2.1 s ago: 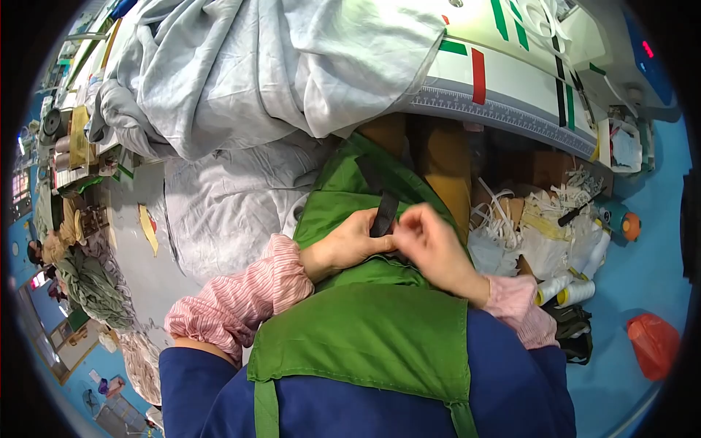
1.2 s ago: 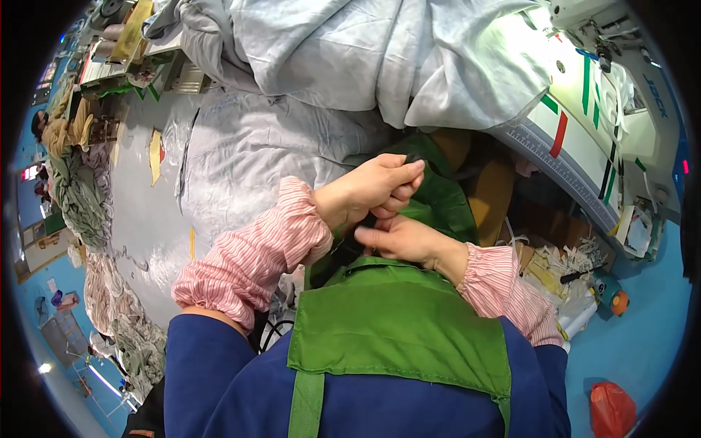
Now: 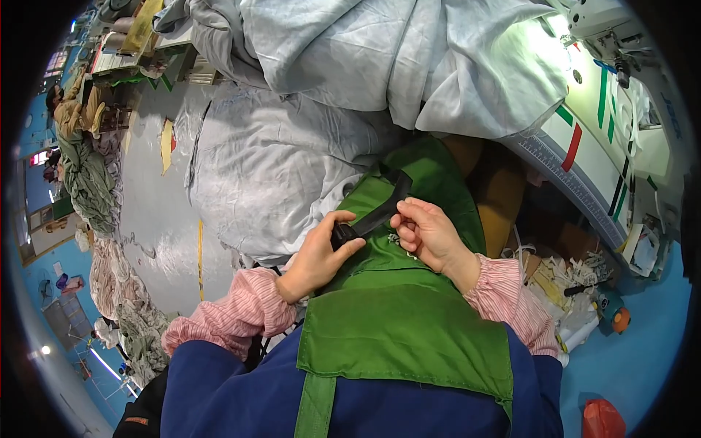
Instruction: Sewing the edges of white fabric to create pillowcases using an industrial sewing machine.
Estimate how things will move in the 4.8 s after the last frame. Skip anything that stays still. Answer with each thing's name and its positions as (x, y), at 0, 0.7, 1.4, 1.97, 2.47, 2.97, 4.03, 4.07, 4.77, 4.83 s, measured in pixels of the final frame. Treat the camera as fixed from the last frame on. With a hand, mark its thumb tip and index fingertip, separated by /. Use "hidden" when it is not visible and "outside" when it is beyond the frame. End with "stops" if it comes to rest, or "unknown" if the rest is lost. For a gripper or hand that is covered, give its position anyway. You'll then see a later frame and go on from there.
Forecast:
white-grey fabric: (378, 60) (378, 60) (378, 60) (378, 60) (378, 60) (378, 60) (398, 6) (393, 4) outside outside
black strap with buckle: (369, 222) (360, 225) (321, 226) (308, 241) (301, 241) (300, 264) (321, 194) stops
left hand: (358, 240)/(352, 216) (353, 225)/(355, 205) (286, 249)/(292, 245) (274, 260)/(283, 257) (266, 261)/(277, 256) (281, 277)/(288, 270) (411, 40)/(405, 7) (403, 33)/(394, 1) (461, 84)/(457, 42) (443, 51)/(431, 14)
right hand: (400, 202)/(401, 213) (392, 213)/(394, 223) (495, 311)/(472, 316) (498, 319)/(477, 317) (525, 278)/(511, 282) (527, 260)/(515, 264) (405, 164)/(403, 144) (391, 177)/(387, 159) (401, 195)/(399, 185) (423, 192)/(425, 183)

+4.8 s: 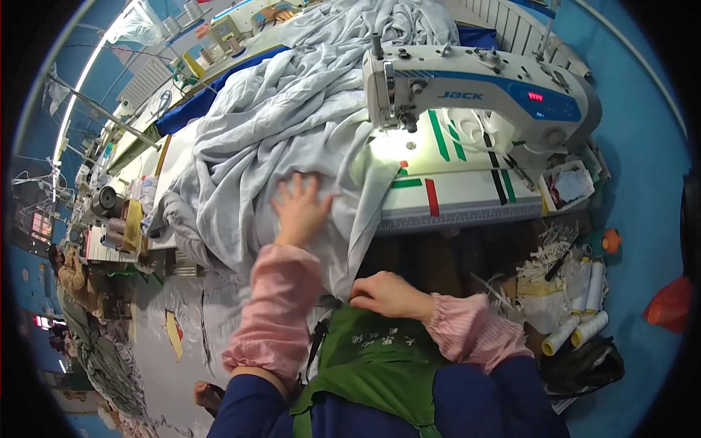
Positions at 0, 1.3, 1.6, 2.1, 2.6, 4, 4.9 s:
white-grey fabric: (285, 166) (280, 141) (285, 141) (284, 138) (285, 137) (294, 127) (293, 154)
left hand: (327, 200)/(309, 177) (371, 181)/(378, 166) (376, 177)/(383, 165) (375, 164)/(374, 159) (379, 172)/(381, 163) (367, 115)/(380, 106) (367, 170)/(358, 160)
right hand: (355, 297)/(356, 292) (411, 171)/(400, 160) (409, 175)/(400, 165) (401, 176)/(390, 163) (397, 181)/(388, 167) (415, 161)/(413, 157) (395, 313)/(395, 303)

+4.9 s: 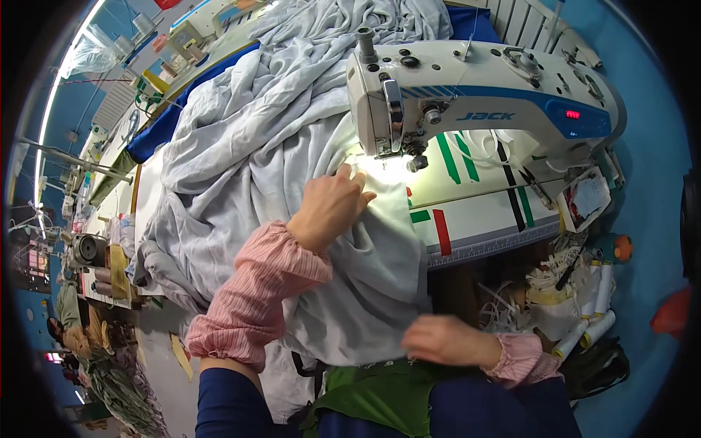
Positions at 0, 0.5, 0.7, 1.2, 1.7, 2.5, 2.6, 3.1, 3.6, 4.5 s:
white-grey fabric: (279, 186) (284, 190) (275, 182) (276, 183) (295, 243) stops
thin white ribbon tie: hidden hidden hidden hidden (389, 193) (368, 169) (371, 167) (387, 175) (370, 176) (340, 178)
left hand: (370, 197)/(357, 183) (345, 212)/(330, 184) (388, 226)/(381, 193) (423, 222)/(432, 186) (370, 194)/(363, 194) (333, 174)/(323, 179) (332, 178)/(323, 179) (358, 201)/(365, 187) (283, 398)/(276, 387) (295, 361)/(295, 342)
right hand: (411, 357)/(410, 347) (391, 289)/(389, 272) (393, 295)/(388, 289) (439, 193)/(439, 189) (412, 195)/(414, 192) (426, 173)/(423, 160) (412, 188)/(413, 169) (425, 194)/(422, 173) (578, 362)/(573, 329) (503, 345)/(489, 327)

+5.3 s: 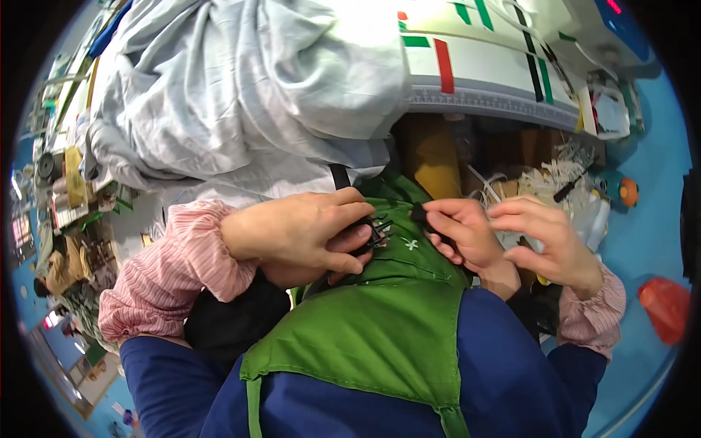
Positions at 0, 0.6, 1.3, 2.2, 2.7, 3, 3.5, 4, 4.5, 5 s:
black strap with buckle: (370, 233) (422, 224) (412, 220) (368, 240) (315, 239) (285, 274) (352, 208) (340, 243) (341, 228) (349, 244)
left hand: (357, 271)/(366, 215) (379, 255)/(388, 219) (378, 254)/(388, 212) (354, 266)/(355, 243) (320, 267)/(322, 263) (275, 285)/(276, 294) (343, 184)/(356, 186) (292, 212)/(293, 204) (354, 240)/(354, 214) (371, 267)/(350, 214)
right hand: (504, 255)/(495, 220) (438, 251)/(426, 217) (425, 252)/(417, 221) (427, 254)/(423, 238) (515, 236)/(501, 236) (615, 279)/(606, 264) (367, 223)/(350, 206) (373, 225)/(364, 220) (378, 218)/(371, 206) (381, 234)/(369, 223)

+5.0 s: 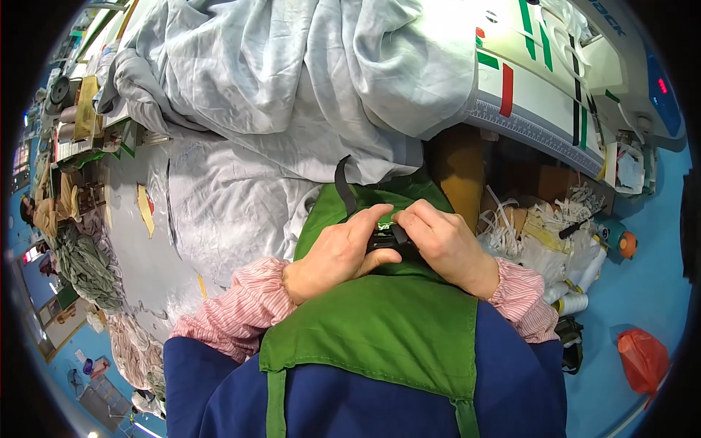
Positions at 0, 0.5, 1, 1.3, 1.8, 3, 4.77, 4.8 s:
black strap with buckle: (383, 237) (390, 250) (398, 287) (400, 283) (413, 255) (402, 284) stops
left hand: (397, 264)/(388, 207) (409, 281)/(389, 195) (384, 291)/(390, 220) (354, 289)/(368, 274) (370, 255)/(378, 236) (335, 219)/(335, 210) (323, 158)/(324, 150) (334, 164)/(335, 157)
right hand: (411, 233)/(403, 220) (406, 244)/(391, 211) (463, 296)/(440, 245) (460, 314)/(448, 298) (457, 281)/(454, 256) (453, 199)/(452, 197) (468, 176)/(479, 158) (458, 175)/(471, 153)

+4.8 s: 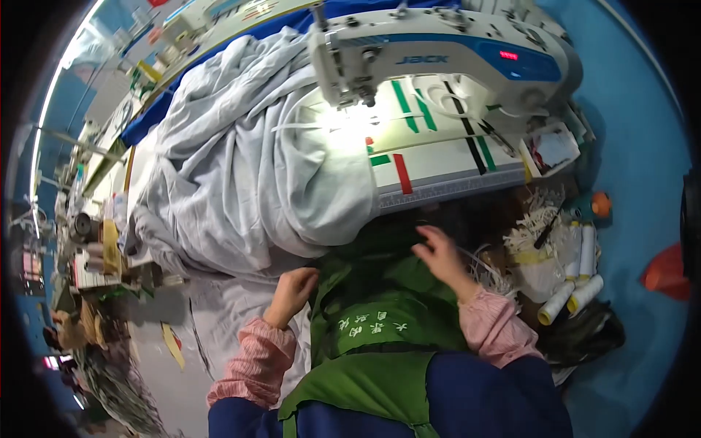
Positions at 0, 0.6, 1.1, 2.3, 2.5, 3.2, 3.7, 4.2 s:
white-grey fabric: (252, 164) (241, 152) (247, 136) (252, 126) stops
thin white ribbon tie: (318, 126) (318, 126) (307, 129) (308, 132) (305, 132) (303, 128) stops
left hand: (316, 280)/(316, 275) (343, 162)/(339, 141) (348, 157)/(342, 142) (347, 156)/(341, 134) (346, 156)/(341, 136) (347, 149)/(339, 128) (348, 156)/(342, 132) (348, 148)/(341, 129)
right hand: (416, 250)/(419, 227) (351, 269)/(351, 254) (365, 149)/(361, 134) (358, 152)/(362, 130) (353, 157)/(357, 131) (375, 121)/(376, 117) (374, 120)/(374, 114) (364, 161)/(361, 148)

